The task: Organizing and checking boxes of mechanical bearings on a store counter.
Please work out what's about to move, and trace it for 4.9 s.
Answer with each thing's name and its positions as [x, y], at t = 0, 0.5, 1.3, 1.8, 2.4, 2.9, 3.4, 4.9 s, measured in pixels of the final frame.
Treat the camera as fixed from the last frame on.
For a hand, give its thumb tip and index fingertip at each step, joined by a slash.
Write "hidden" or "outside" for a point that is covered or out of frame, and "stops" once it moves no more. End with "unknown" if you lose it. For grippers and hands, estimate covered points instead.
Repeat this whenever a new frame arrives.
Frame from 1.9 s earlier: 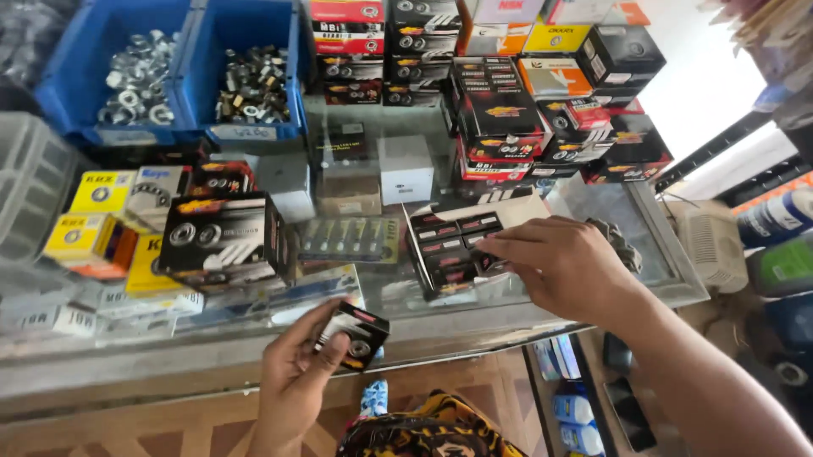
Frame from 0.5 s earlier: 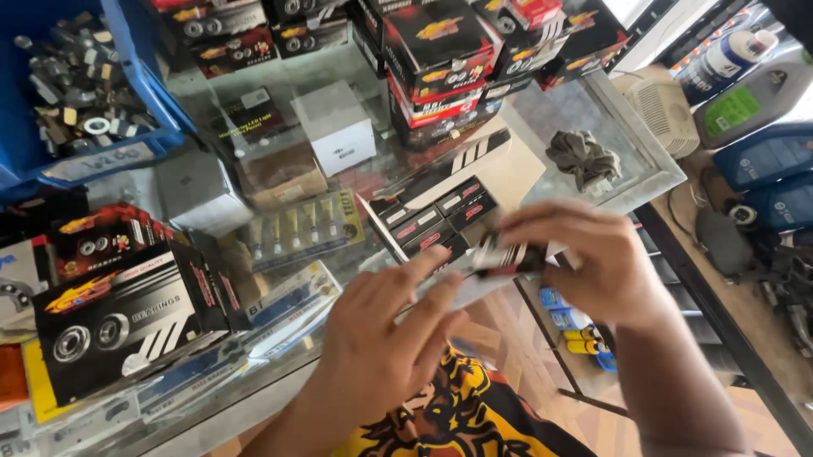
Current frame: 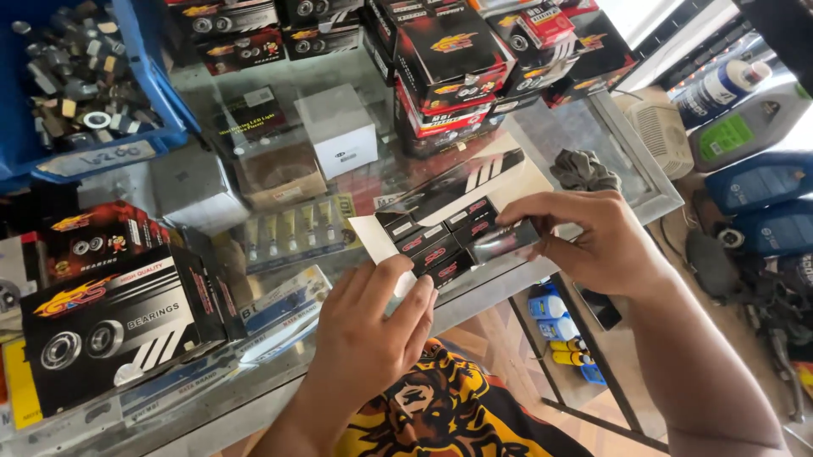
small black bearing box: [504, 240] [491, 234] [500, 236] [502, 233] [493, 239] [486, 243] stops
black bearings carton with flame logo: [447, 239] [446, 233] [454, 234] [455, 231] [452, 232] [446, 234] [451, 236] [452, 222]
left hand: [429, 296]/[427, 278] [440, 283]/[430, 285] [461, 281]/[470, 252] [463, 284]/[463, 258] [460, 287]/[464, 257] [455, 304]/[458, 267] [452, 305]/[458, 270] [441, 295]/[449, 257]
right hand: [533, 251]/[509, 220] [531, 238]/[492, 208] [547, 237]/[506, 217] [528, 248]/[489, 223] [509, 254]/[471, 213] [520, 278]/[504, 232] [550, 269]/[538, 230] [477, 103]/[473, 93]

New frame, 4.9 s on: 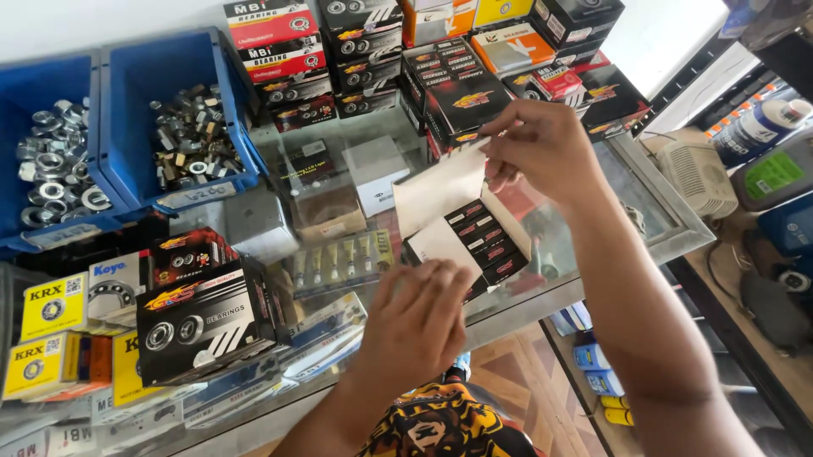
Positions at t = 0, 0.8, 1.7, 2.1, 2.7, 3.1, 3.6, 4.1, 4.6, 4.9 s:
black bearings carton with flame logo: [467, 244] [449, 248] [458, 249] stops
left hand: [458, 306]/[462, 271] [461, 314]/[477, 284] [464, 328]/[470, 289] [472, 321]/[482, 288] [444, 328]/[448, 297] [440, 320]/[444, 289] [449, 315]/[452, 286] [451, 313]/[457, 287] [455, 314]/[456, 291] [459, 316]/[468, 278]
right hand: [487, 146]/[484, 138] [454, 228]/[501, 140] [502, 276]/[497, 253] [507, 276]/[494, 255] [520, 280]/[493, 263] [526, 284]/[491, 273] [507, 280]/[493, 269] [499, 279]/[490, 277] [498, 280]/[512, 254] [507, 298]/[507, 271]

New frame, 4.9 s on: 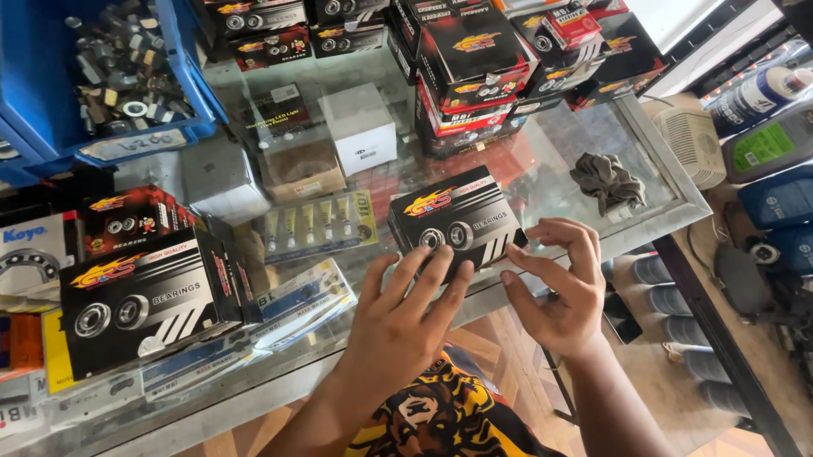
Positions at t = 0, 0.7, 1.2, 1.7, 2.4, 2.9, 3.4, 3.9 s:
black bearings carton with flame logo: [455, 226] [426, 233] [356, 209] [258, 187] [227, 203] [224, 195] stops
black bearings carton with flame logo: [142, 305] [142, 305] [142, 305] [142, 305] [142, 326] [136, 312] stops
left hand: [452, 301]/[466, 260] [317, 386]/[312, 370] [260, 380]/[220, 370] [248, 388]/[229, 383] [256, 376]/[230, 357] [264, 362]/[240, 339] [263, 358]/[254, 349] [353, 284]/[354, 253]
right hand: [504, 280]/[508, 252] [470, 285]/[447, 184] [381, 256]/[331, 157] [282, 245]/[239, 170] [261, 258]/[201, 179] [457, 121]/[435, 36] [488, 101]/[478, 74] [549, 138]/[544, 110]

